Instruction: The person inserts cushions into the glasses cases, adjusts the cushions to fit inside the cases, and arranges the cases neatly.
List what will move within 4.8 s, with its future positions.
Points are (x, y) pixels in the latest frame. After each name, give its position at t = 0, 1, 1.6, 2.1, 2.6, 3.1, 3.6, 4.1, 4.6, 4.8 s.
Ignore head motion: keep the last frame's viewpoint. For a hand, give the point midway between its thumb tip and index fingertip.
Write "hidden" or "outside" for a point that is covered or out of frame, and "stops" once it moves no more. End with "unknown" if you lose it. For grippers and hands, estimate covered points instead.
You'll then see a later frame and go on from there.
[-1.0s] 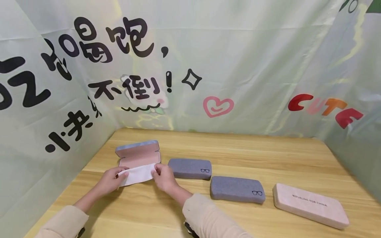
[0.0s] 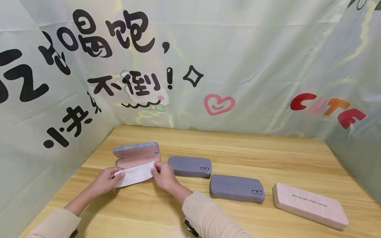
light blue glasses case with pink lining: (138, 157) (137, 162) (137, 167) (138, 170) stops
white cloth cushion: (136, 175) (136, 179) (137, 182) (139, 184) (139, 183) (139, 176) (140, 177) stops
left hand: (127, 175) (123, 181) (122, 183) (124, 185) (127, 184) (125, 177) (122, 180) stops
right hand: (156, 172) (161, 175) (162, 179) (165, 181) (164, 182) (163, 176) (163, 177) stops

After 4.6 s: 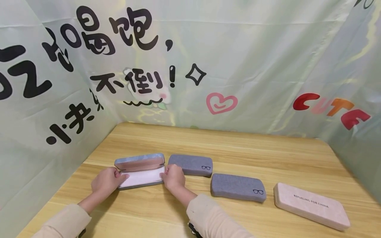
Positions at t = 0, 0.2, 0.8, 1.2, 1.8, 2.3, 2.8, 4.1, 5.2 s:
right hand: (166, 177) (167, 176) (165, 180) (161, 181) (161, 159) (157, 155) (155, 154) (151, 159) (152, 166)

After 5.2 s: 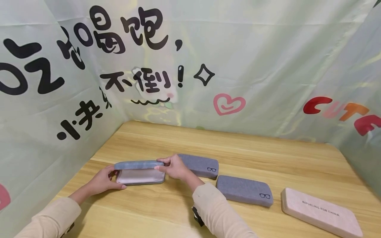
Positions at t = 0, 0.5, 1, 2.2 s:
right hand: (158, 165) (158, 166) (157, 167) (158, 174)

